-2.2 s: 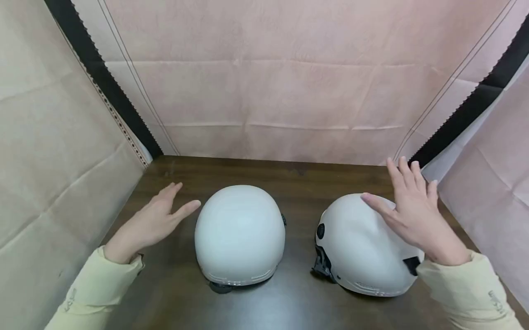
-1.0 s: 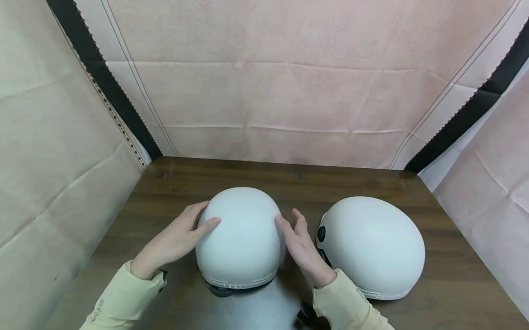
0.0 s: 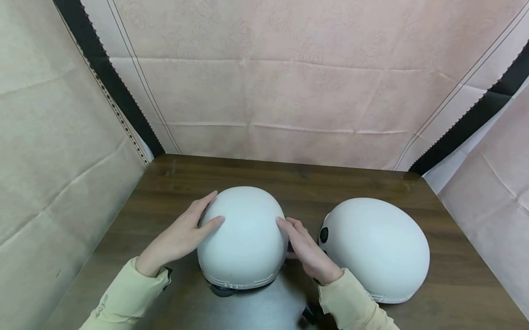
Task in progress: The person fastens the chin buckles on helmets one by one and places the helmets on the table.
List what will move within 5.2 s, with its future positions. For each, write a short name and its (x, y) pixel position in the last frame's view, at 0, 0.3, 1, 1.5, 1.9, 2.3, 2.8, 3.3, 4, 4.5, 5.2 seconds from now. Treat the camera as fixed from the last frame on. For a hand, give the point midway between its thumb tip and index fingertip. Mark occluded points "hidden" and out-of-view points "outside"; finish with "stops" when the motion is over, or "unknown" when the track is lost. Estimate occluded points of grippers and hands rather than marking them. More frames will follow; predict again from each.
left hand: (218, 206) (222, 207) (226, 207) (223, 207) (225, 206) (226, 209) (226, 212) (224, 214) (225, 216) stops
right hand: (280, 218) (279, 218) (277, 217) (275, 215) (271, 219) (268, 220) (277, 216) (278, 218) (271, 229) stops

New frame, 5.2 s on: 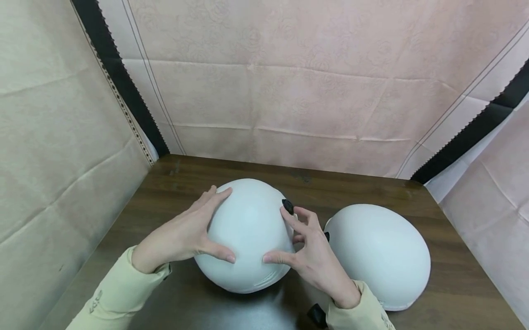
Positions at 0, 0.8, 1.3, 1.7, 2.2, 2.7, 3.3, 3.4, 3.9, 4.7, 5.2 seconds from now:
white helmet: (245, 237) (245, 235) (243, 235) (244, 232) (245, 233) (242, 232) (241, 232) (240, 232) (237, 232) (237, 229) (237, 225)
left hand: (232, 219) (234, 222) (234, 220) (235, 222) (233, 223) (231, 223) (234, 227) (234, 227) (237, 228) (235, 230) (233, 230)
right hand: (272, 230) (273, 228) (269, 228) (274, 223) (277, 225) (275, 225) (266, 239) (264, 241) (262, 242) (258, 249) (251, 257)

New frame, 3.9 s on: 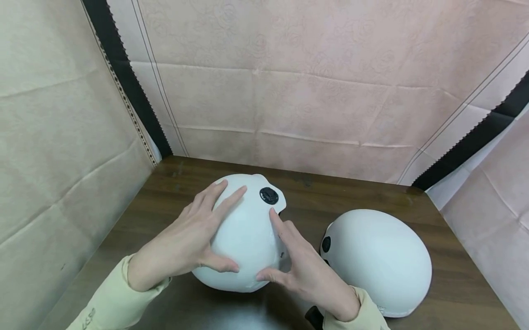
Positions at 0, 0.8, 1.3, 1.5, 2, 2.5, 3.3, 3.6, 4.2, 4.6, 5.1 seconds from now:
white helmet: (240, 233) (240, 230) (240, 227) (239, 226) (238, 230) (235, 228) (235, 228) (233, 225) stops
left hand: (240, 229) (237, 231) (235, 231) (236, 232) (236, 221) (227, 208) (212, 206) (203, 202) (198, 199) (196, 198) (193, 196)
right hand: (264, 243) (260, 250) (253, 259) (251, 259) (242, 266) (244, 262) (266, 245) (266, 244) (266, 242) (269, 239) (274, 233)

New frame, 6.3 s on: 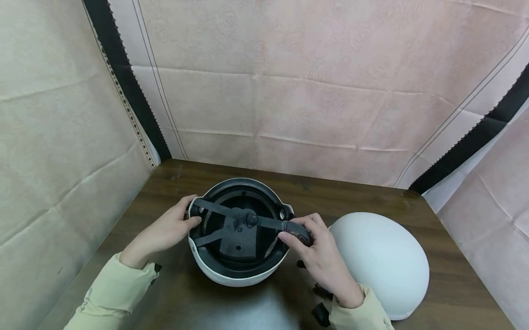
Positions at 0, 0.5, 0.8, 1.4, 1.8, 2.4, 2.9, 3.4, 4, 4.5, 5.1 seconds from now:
left hand: (197, 205) (237, 199) (275, 223) (278, 226) (277, 230) (267, 222) (267, 220) (278, 226) (285, 229) (270, 207) (273, 203)
right hand: (281, 230) (280, 230) (279, 229) (277, 231) (280, 238) (293, 231) (292, 231) (285, 230) (284, 234) (298, 224) (308, 206)

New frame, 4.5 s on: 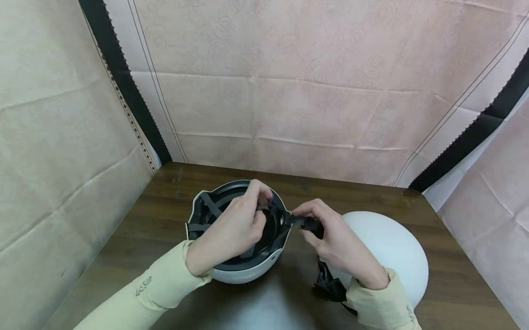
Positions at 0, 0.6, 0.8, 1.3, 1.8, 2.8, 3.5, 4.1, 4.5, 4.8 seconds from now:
left hand: (266, 206) (269, 202) (271, 202) (272, 197) (272, 203) (277, 210) (277, 214) (279, 211) (276, 212) (266, 217)
right hand: (294, 222) (304, 205) (305, 198) (299, 199) (290, 199) (285, 210) (283, 211) (279, 216) (279, 214) (274, 217)

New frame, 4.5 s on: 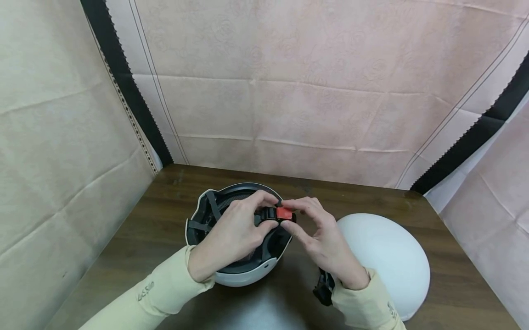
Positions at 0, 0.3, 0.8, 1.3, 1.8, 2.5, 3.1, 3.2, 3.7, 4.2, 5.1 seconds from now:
white helmet: (239, 235) (238, 234) (238, 234) (238, 234) (240, 236) (246, 240) (252, 243) (252, 243) (249, 245) (254, 242) (257, 242)
left hand: (276, 214) (267, 219) (250, 222) (205, 203) (199, 206) (203, 209) (207, 220) (208, 222) (208, 229) (213, 232) (214, 246)
right hand: (279, 215) (274, 219) (270, 229) (273, 230) (276, 229) (288, 223) (296, 217) (297, 217) (291, 223) (293, 226) (292, 231)

